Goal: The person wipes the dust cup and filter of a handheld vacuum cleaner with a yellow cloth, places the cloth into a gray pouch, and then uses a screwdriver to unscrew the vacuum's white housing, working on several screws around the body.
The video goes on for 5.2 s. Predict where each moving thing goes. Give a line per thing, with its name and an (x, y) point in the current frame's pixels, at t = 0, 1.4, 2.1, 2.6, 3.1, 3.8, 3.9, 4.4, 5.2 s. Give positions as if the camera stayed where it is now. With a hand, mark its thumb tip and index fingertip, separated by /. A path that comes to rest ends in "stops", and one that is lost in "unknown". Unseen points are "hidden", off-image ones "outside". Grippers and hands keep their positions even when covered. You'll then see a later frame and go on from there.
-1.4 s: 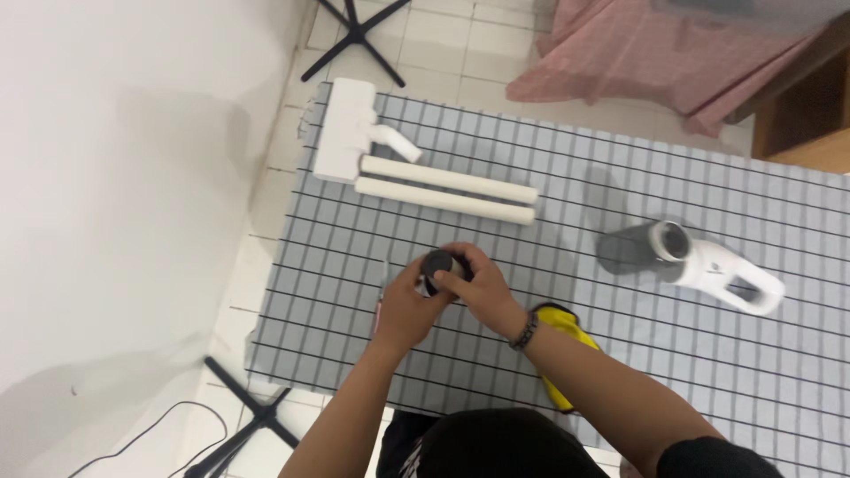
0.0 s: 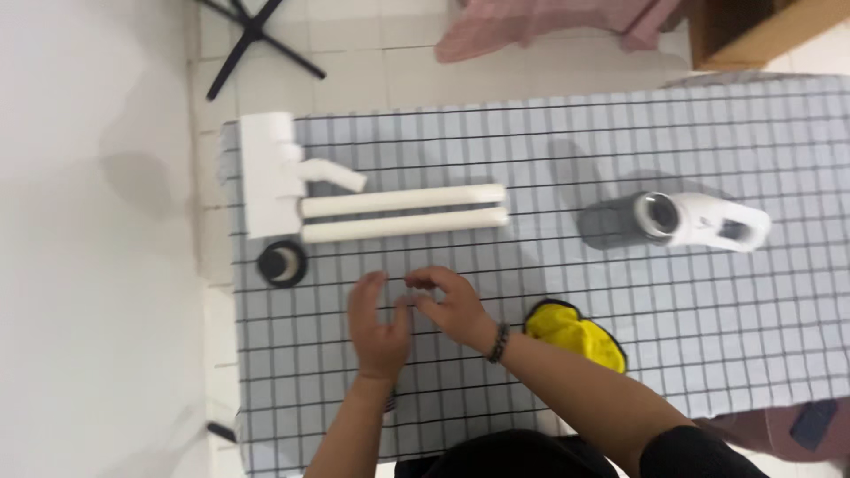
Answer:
translucent gray dust cup: (627, 220) (658, 298) (763, 372) outside outside outside (844, 345) (846, 374) (715, 344)
yellow and gray cloth: (576, 341) (576, 341) (577, 355) (639, 443) outside outside outside outside (776, 372)
left hand: (396, 296)/(381, 274) (641, 328)/(617, 263) (560, 337)/(548, 308) (655, 402)/(616, 367) outside outside outside outside (785, 428)/(778, 384)
right hand: (414, 297)/(406, 275) (609, 327)/(619, 274) (803, 349)/(689, 319) outside/(801, 281) outside outside/(810, 296) outside/(772, 307) outside/(772, 359) (711, 310)/(666, 330)

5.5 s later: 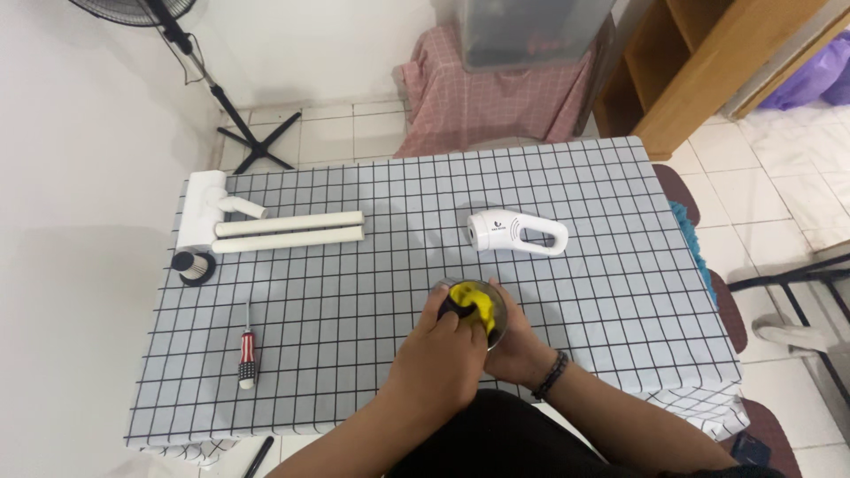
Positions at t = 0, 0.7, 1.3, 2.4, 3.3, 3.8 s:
translucent gray dust cup: (471, 313) (476, 291) (465, 290) (468, 301) (476, 310) (475, 311)
yellow and gray cloth: (473, 307) (492, 287) (472, 292) (486, 319) stops
left hand: (475, 354)/(472, 336) (515, 388)/(480, 274) (484, 355)/(494, 286) (444, 384)/(469, 280) (484, 392)/(477, 297) (485, 400)/(476, 289)
right hand: (495, 286)/(454, 306) (519, 258)/(474, 238) (509, 238)/(470, 237) (537, 273)/(475, 224) (553, 271)/(494, 227) (542, 264)/(491, 223)

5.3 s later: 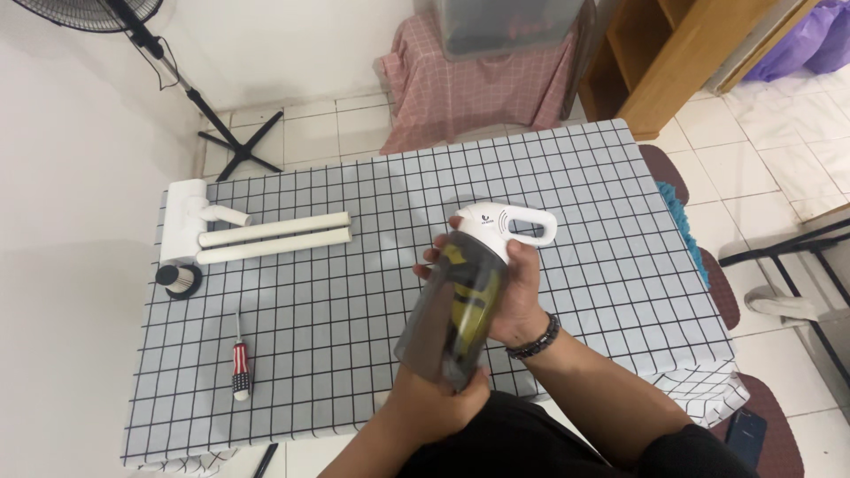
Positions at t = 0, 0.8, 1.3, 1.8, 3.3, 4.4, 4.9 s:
translucent gray dust cup: (454, 308) (451, 299) (452, 305) (442, 296) (470, 327) (445, 337) (464, 320)
yellow and gray cloth: (471, 305) (465, 308) (467, 315) (455, 303) (416, 248) (452, 282) (477, 358)
left hand: (486, 368)/(454, 280) (502, 369)/(460, 280) (489, 382)/(472, 298) (477, 362)/(448, 283) (405, 277)/(415, 240) (428, 302)/(429, 268) (479, 387)/(491, 351)
right hand: (516, 244)/(452, 224) (495, 238)/(443, 232) (501, 251)/(460, 224) (495, 241)/(452, 222) (490, 253)/(448, 265) (481, 269)/(441, 279) (489, 256)/(447, 274)

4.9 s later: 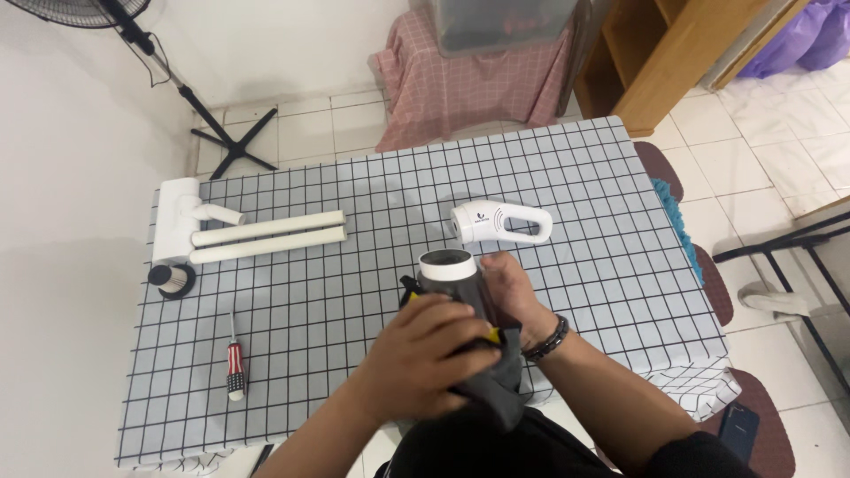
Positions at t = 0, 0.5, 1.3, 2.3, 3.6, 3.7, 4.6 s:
translucent gray dust cup: (462, 319) (476, 309) (474, 287) (484, 306) (460, 314) (462, 306) (462, 325)
yellow and gray cloth: (475, 358) (460, 322) (483, 320) (455, 269) (458, 314) (459, 310) (445, 314)
left hand: (477, 387)/(489, 351) (444, 340)/(454, 328) (467, 347)/(482, 326) (440, 306)/(455, 279) (463, 357)/(470, 339) (461, 353)/(470, 332) (429, 342)/(438, 321)
right hand: (487, 255)/(444, 273) (494, 261)/(447, 269) (493, 249)/(452, 261) (506, 262)/(456, 261) (492, 333)/(448, 293) (490, 332)/(446, 296) (475, 366)/(445, 314)

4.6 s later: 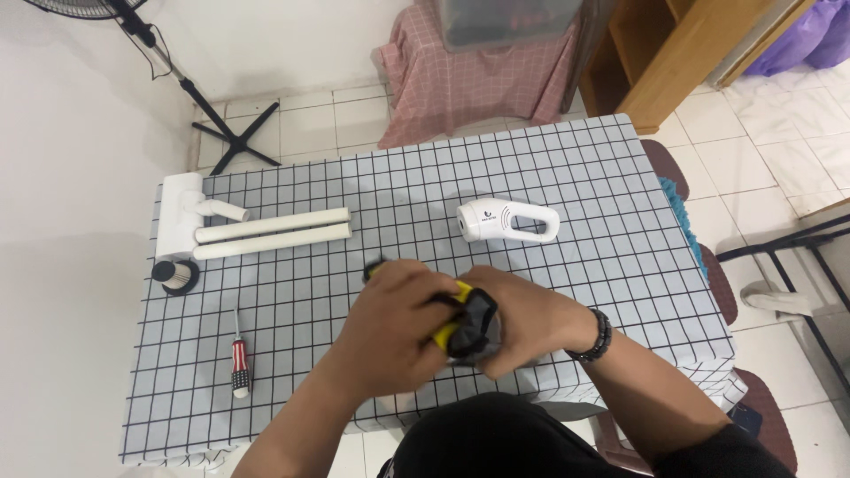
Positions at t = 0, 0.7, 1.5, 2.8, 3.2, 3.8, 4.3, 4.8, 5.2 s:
translucent gray dust cup: (473, 327) (477, 295) (486, 316) (495, 324) (532, 365) (475, 307) (465, 310) (477, 290) (457, 291)
yellow and gray cloth: (458, 316) (431, 327) (452, 307) (459, 330) (453, 354) (438, 348) (444, 312) (443, 359) (440, 333)
left hand: (441, 344)/(451, 323) (442, 348)/(439, 324) (428, 343)/(452, 313) (447, 366)/(467, 328) (433, 366)/(454, 346) (428, 331)/(442, 312) (458, 353)/(453, 308) (398, 338)/(417, 328) (429, 300)/(407, 290)
right hand: (486, 368)/(455, 315) (489, 344)/(458, 264) (500, 336)/(470, 289) (503, 357)/(454, 305) (550, 362)/(468, 348) (485, 344)/(452, 257) (480, 285)/(450, 271) (496, 261)/(465, 267) (464, 306)/(455, 265)

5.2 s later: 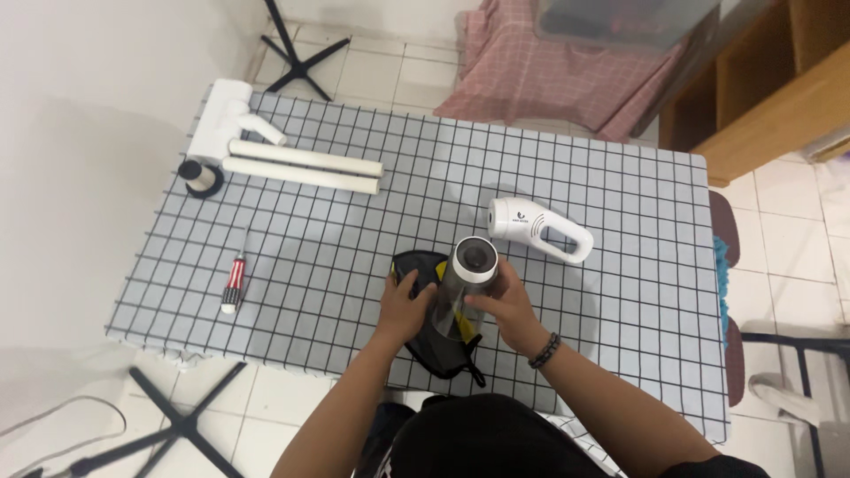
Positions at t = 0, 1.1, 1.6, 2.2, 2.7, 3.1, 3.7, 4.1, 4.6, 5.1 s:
translucent gray dust cup: (466, 285) (260, 207) (238, 183) stops
white vacuum motor body with handle: (538, 228) (538, 228) (538, 228) (538, 228) (538, 228) (538, 228) (538, 228) (532, 230) (517, 270) (489, 272)
left hand: (435, 283)/(416, 266) (283, 237)/(251, 198) (261, 211)/(234, 177) (250, 222)/(218, 192) (338, 277)/(343, 250) (444, 306)/(442, 268) (492, 219)/(474, 216) (485, 215)/(487, 216) (455, 250)/(474, 251) (428, 262)/(446, 247)
right hand: (468, 301)/(472, 258) (281, 247)/(300, 194) (263, 228)/(278, 177) (278, 221)/(290, 184) (353, 274)/(353, 254) (465, 302)/(470, 280) (540, 278)/(573, 226) (545, 268)/(559, 221) (545, 307)/(556, 257) (504, 330)/(520, 266)

